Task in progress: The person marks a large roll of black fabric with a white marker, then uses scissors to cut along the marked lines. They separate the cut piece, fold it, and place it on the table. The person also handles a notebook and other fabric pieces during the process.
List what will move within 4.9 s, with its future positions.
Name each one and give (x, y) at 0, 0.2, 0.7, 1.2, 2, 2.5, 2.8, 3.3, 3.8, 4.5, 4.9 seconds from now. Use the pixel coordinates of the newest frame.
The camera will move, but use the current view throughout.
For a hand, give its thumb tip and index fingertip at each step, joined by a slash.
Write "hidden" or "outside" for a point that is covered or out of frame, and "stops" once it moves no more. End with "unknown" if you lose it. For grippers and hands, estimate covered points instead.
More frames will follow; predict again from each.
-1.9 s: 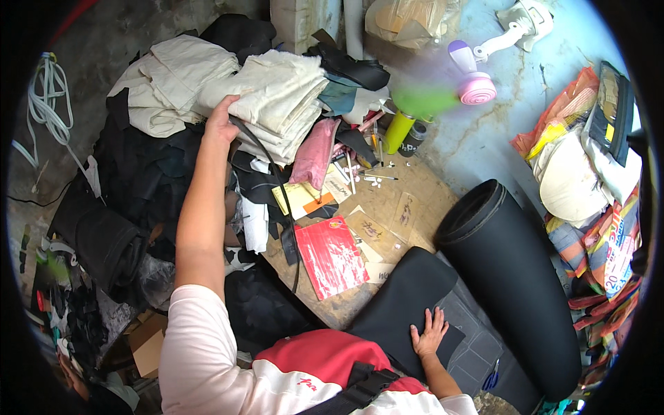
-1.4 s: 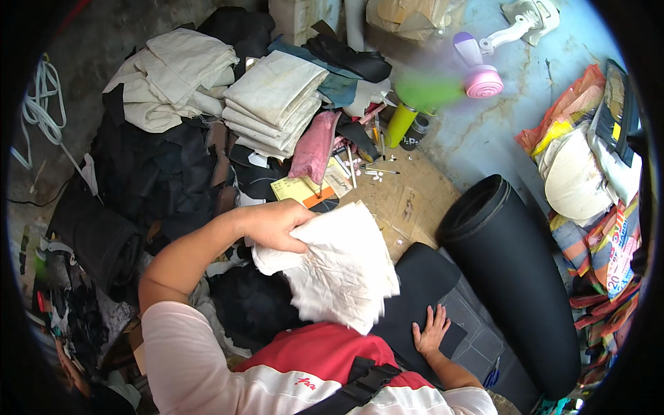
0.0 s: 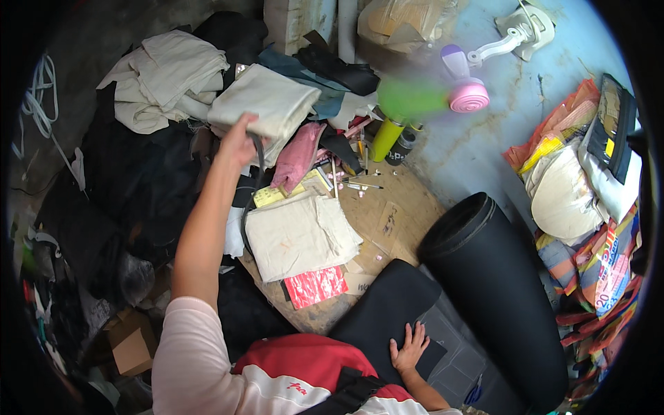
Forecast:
folded stained white cloth: (266, 104) (292, 193) (294, 233) (281, 226) (411, 331) (428, 350) (437, 358) (413, 348) (346, 281) stops
chalk-marked dark fabric bundle: (413, 332) (413, 332) (413, 332) (413, 332) (413, 332) (413, 332) (413, 332) (384, 322) (364, 300) (362, 298) (331, 277)
left hand: (255, 119)/(256, 118) (258, 211)/(266, 206) (267, 242)/(266, 229) (265, 225)/(267, 219) (375, 308)/(389, 301) (416, 347)/(425, 338) (399, 343)/(416, 330) (349, 304)/(327, 284) (339, 283)/(329, 269) (382, 389)/(387, 365) (354, 366)/(355, 362)
right hand: (391, 342)/(408, 325) (391, 343)/(408, 325) (392, 342)/(409, 325) (392, 341)/(409, 324) (455, 335)/(422, 313) (435, 356)/(425, 351) (462, 373)/(456, 367) (402, 358)/(425, 345) (424, 382)/(443, 386) (418, 370)/(415, 373) (386, 375)/(378, 363)

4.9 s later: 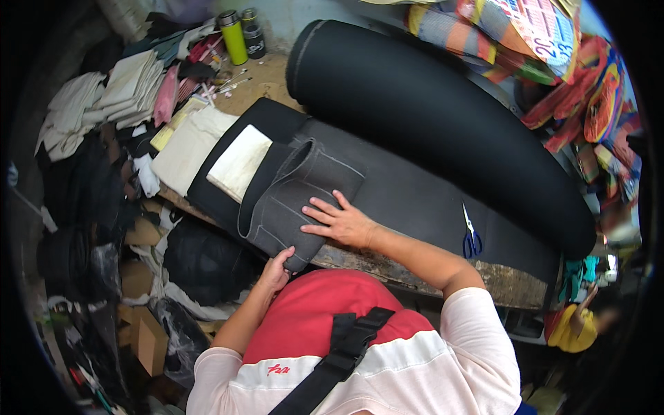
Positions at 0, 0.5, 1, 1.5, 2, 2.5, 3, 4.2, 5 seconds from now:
chalk-marked dark fabric bundle: (285, 192) (294, 203) (291, 200) (284, 192) (266, 181) (283, 183) (332, 157) (333, 212) (280, 183)
thin black fabric strip: hidden hidden hidden hidden (144, 227) (236, 206) hidden hidden (362, 236)
left hand: (291, 245)/(296, 244) (252, 304)/(207, 281) (259, 243)/(252, 239) (226, 214)/(233, 227) (123, 222)/(129, 227) (236, 187)/(243, 195) (251, 160)/(257, 128) (361, 157)/(362, 157) (296, 122)/(313, 129)
right hand: (328, 243)/(305, 229) (316, 232)/(287, 228) (280, 206)/(281, 197) (288, 206)/(249, 174) (245, 162)/(244, 152) (238, 156)/(247, 151) (320, 148)/(307, 128) (342, 249)/(347, 234) (376, 285)/(377, 275)

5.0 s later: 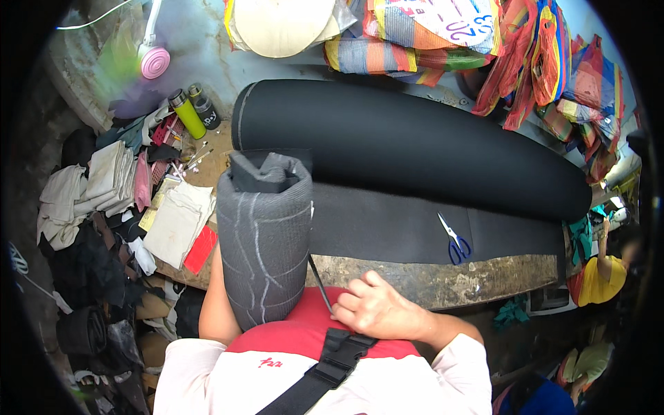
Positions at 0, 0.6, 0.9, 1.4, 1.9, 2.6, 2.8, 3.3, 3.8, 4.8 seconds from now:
chalk-marked dark fabric bundle: (266, 239) (296, 232) (311, 246) (316, 258) (338, 240) (317, 227) (320, 227) (317, 225) (320, 225) (323, 223)
thin black fabric strip: (319, 282) (318, 268) (318, 262) (318, 253) (341, 228) (320, 225) (320, 219) (318, 224) (322, 220) (331, 224)
left hand: (247, 191)/(265, 193) (285, 193)/(276, 195) (312, 212)/(302, 214) (318, 217)/(323, 210) (337, 214)/(340, 209) (313, 224)/(311, 220) (312, 223)/(310, 221) (312, 218)/(305, 212) (317, 217)/(311, 211) (319, 220)/(320, 211)
right hand: (348, 320)/(347, 312) (314, 268)/(319, 261) (316, 278)/(320, 274) (318, 254)/(331, 258) (336, 226)/(332, 237) (329, 209)/(324, 217) (328, 212)/(327, 208) (327, 233)/(327, 222) (331, 219)/(327, 213) (335, 234)/(338, 220)

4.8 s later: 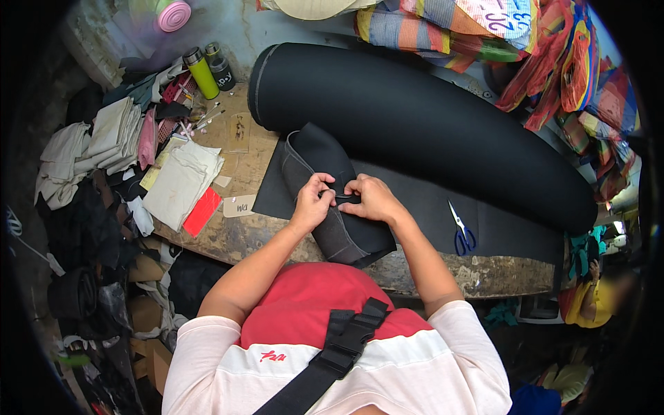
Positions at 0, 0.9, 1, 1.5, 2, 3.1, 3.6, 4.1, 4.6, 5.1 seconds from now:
thin black fabric strip: (342, 197) (342, 189) (342, 190) (352, 190) (355, 191) (341, 190) (334, 185) (345, 185) (352, 197) (359, 187)
left hand: (330, 192)/(332, 182) (323, 194)/(328, 188) (324, 193)/(326, 190) (342, 182)/(342, 195) (345, 191)/(344, 189) (342, 186)/(345, 186) (337, 178)/(337, 179) (338, 192)/(339, 175) (349, 199)/(345, 192) (351, 192)/(349, 188)
right hand: (346, 207)/(349, 194) (361, 186)/(360, 185) (362, 187)/(361, 185) (363, 187)/(361, 186) (370, 180)/(366, 188) (350, 194)/(347, 169) (341, 188)/(345, 184) (349, 188)/(350, 185) (355, 187)/(351, 195) (359, 181)/(355, 188)

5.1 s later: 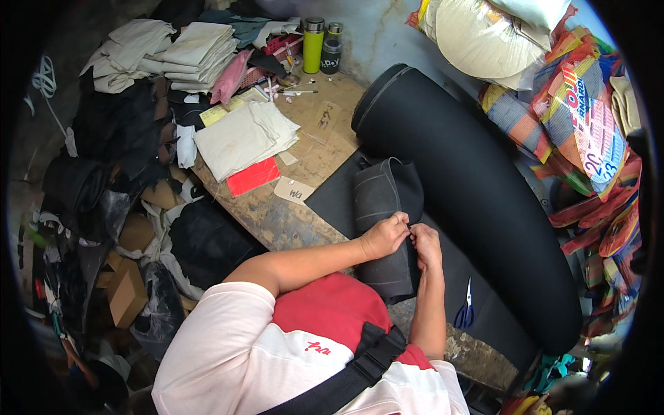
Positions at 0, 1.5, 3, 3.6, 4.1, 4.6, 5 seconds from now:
chalk-marked dark fabric bundle: (386, 223) (370, 192) (382, 226) (399, 217) (400, 226) stops
thin black fabric strip: (410, 230) (393, 237) stops
white marker pencil: hidden hidden (402, 286) (429, 291) (406, 291) (416, 283) (424, 260)
left hand: (404, 233)/(405, 229) (158, 55)/(155, 65) (376, 200)/(364, 197) (417, 207)/(414, 190) (436, 214)/(444, 185) (417, 205)/(400, 151) (427, 198)/(412, 155)
right hand: (414, 227)/(408, 231) (357, 171)/(376, 160) (414, 259)/(417, 265) (417, 261)/(417, 255) (391, 265)/(393, 261) (404, 252)/(406, 251) (412, 231)/(416, 230)

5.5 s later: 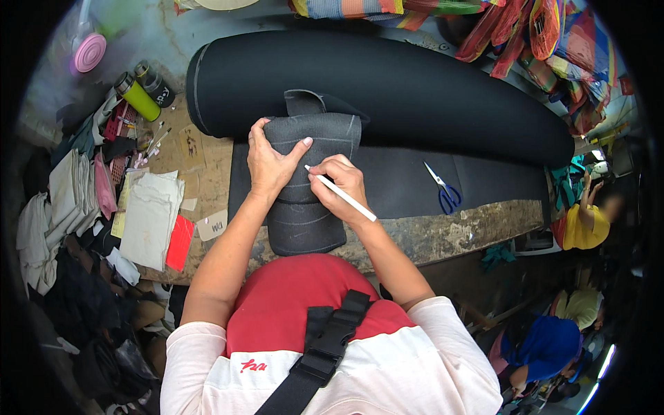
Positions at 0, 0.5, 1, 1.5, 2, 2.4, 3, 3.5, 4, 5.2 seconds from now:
chalk-marked dark fabric bundle: (309, 178) (309, 179) (309, 179) (307, 180) (304, 178) (301, 178) (300, 177) (300, 179) (254, 187) outside
white marker pencil: (341, 193) (357, 194) (352, 192) (359, 190) (367, 201) (349, 210) (345, 213) (373, 219) (358, 226) (366, 216)
left hand: (308, 141)/(266, 119) (307, 142)/(266, 121) (305, 142)/(265, 121) (302, 142)/(264, 122) (294, 141)/(259, 125) (287, 138)/(256, 127) (286, 137)/(255, 127) (283, 145)/(260, 137) (221, 187)/(212, 181) outside
right hand: (318, 177)/(318, 174) (325, 180)/(325, 175) (327, 177)/(328, 174) (329, 177)/(329, 172) (333, 190)/(333, 188) (319, 197)/(321, 194) (322, 199)/(323, 195) (360, 193)/(361, 191) (351, 209)/(356, 201) (359, 203)/(360, 193)

